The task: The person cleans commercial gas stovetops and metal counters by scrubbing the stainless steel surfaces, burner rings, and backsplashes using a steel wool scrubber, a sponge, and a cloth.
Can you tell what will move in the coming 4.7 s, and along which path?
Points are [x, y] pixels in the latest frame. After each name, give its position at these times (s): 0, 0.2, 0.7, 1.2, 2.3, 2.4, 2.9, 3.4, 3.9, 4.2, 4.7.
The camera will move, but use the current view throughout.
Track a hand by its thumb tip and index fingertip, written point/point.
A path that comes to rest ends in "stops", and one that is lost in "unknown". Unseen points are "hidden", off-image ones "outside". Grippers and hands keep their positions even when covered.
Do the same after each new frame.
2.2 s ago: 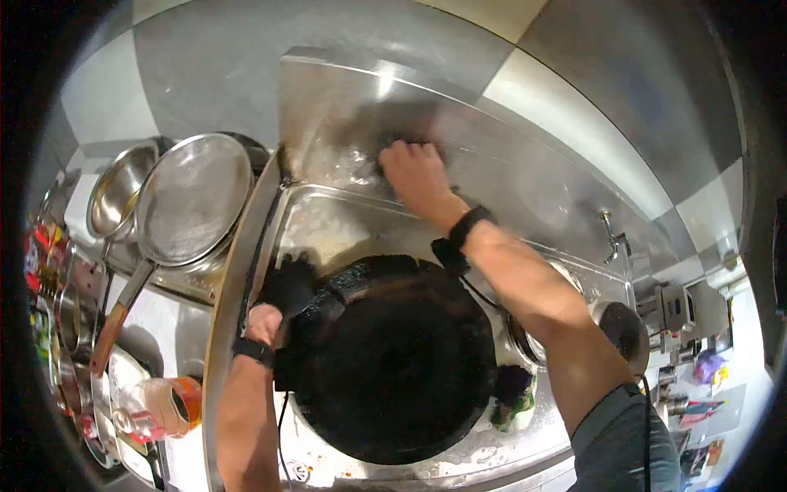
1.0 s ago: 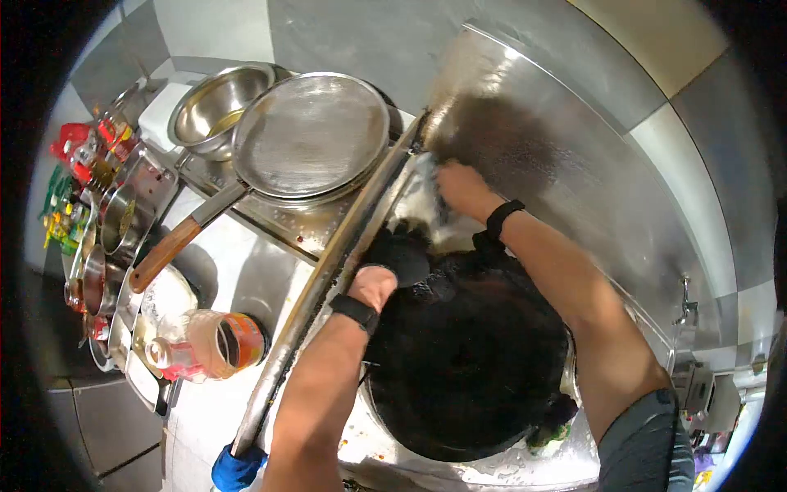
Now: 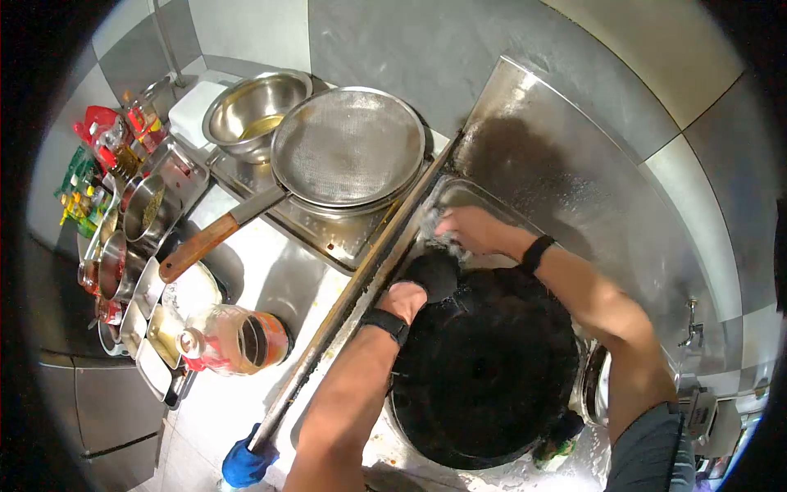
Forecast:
steel wool scrubber: [435, 229] [465, 183] [483, 217] [435, 242] [435, 252] [487, 240] [451, 251] [570, 300] [529, 258] [563, 295] hidden
left hand: [453, 284]/[451, 272] [439, 287]/[438, 280] [419, 301]/[420, 296] [418, 318]/[417, 314] [404, 313]/[414, 303] [406, 313]/[415, 303] [401, 323]/[405, 308] [463, 273]/[465, 260] [507, 262]/[505, 257] [557, 277]/[555, 269] [482, 259]/[482, 262]
right hand: [457, 226]/[439, 221] [473, 193]/[463, 181] [488, 216]/[479, 203] [450, 250]/[441, 235] [457, 259]/[451, 257] [498, 254]/[490, 248] [463, 258]/[461, 250] [571, 300]/[566, 294] [539, 267]/[522, 257] [569, 298]/[556, 289] [510, 255]/[497, 252]

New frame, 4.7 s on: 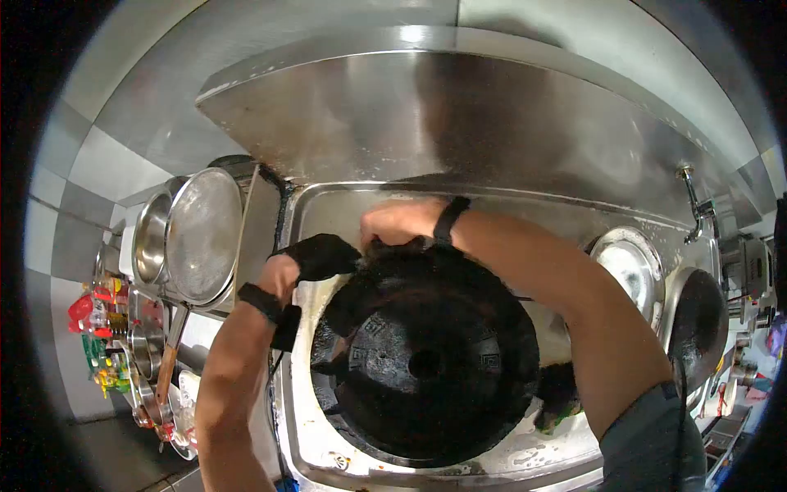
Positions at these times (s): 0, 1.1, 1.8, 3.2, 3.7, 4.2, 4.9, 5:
steel wool scrubber: hidden hidden hidden [630, 350] [518, 437] [493, 447] [477, 465] [500, 449]
left hand: [348, 265]/[355, 264] [420, 265]/[415, 258] [543, 398]/[539, 392] [575, 442]/[581, 425] [517, 474]/[512, 452] [483, 479]/[485, 458] [450, 486]/[457, 467] [484, 467]/[493, 456]
right hand: [381, 239]/[368, 243] [483, 241]/[470, 235] [548, 406]/[548, 403] [643, 349]/[638, 344] [517, 450]/[517, 444] [493, 457]/[493, 452] [472, 480]/[469, 474] [499, 462]/[497, 454]

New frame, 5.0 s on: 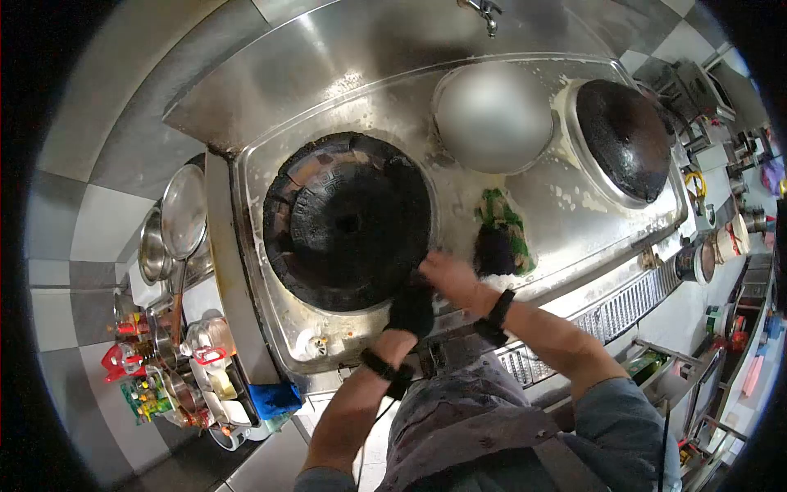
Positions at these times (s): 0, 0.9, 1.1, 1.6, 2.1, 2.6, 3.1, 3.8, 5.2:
steel wool scrubber: [425, 264] [468, 123] [482, 128] [376, 94] [250, 218] [250, 200] [247, 237] [269, 295] [306, 320]
left hand: [428, 295]/[433, 282] [497, 227]/[480, 197] [465, 240]/[454, 219] [320, 243]/[310, 226] [255, 261]/[248, 253] [285, 254]/[285, 248] [274, 271]/[274, 259] [325, 312]/[308, 298] [359, 310]/[358, 306]
right hand: [433, 279]/[426, 271] [486, 124]/[472, 109] [501, 131]/[491, 127] [385, 86]/[376, 82] [260, 208]/[262, 209] [254, 204]/[249, 201] [249, 240]/[250, 232] [282, 303]/[283, 299] [317, 326]/[321, 323]

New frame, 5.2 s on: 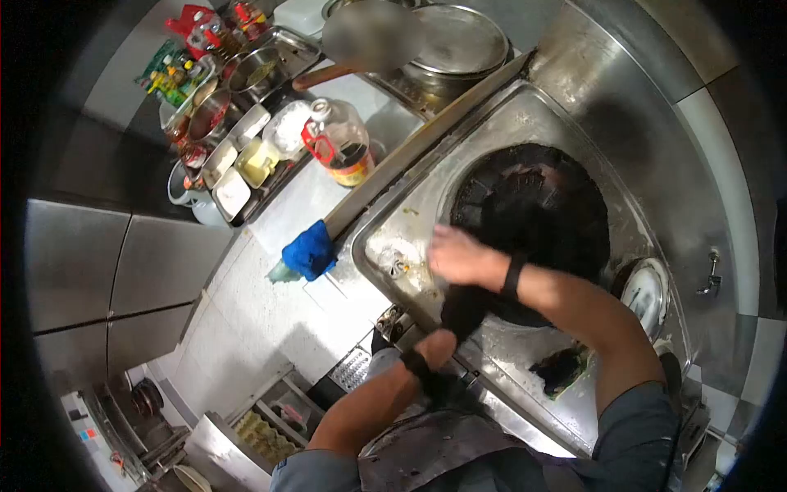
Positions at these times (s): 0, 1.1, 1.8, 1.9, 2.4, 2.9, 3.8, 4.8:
steel wool scrubber: [435, 250] [448, 169] [414, 174] [399, 181] [375, 204] [374, 213] [433, 247] [412, 209]
left hand: [480, 302]/[476, 294] [461, 219]/[456, 216] [395, 221]/[397, 204] [385, 229]/[387, 211] [364, 259]/[366, 240] [361, 270]/[365, 246] [437, 301]/[443, 291] [411, 281]/[412, 266]
right hand: [439, 267]/[443, 268] [446, 185]/[445, 185] [411, 184]/[412, 179] [403, 190]/[403, 185] [379, 215]/[382, 210] [374, 224]/[373, 213] [437, 282]/[433, 264] [410, 224]/[406, 213]

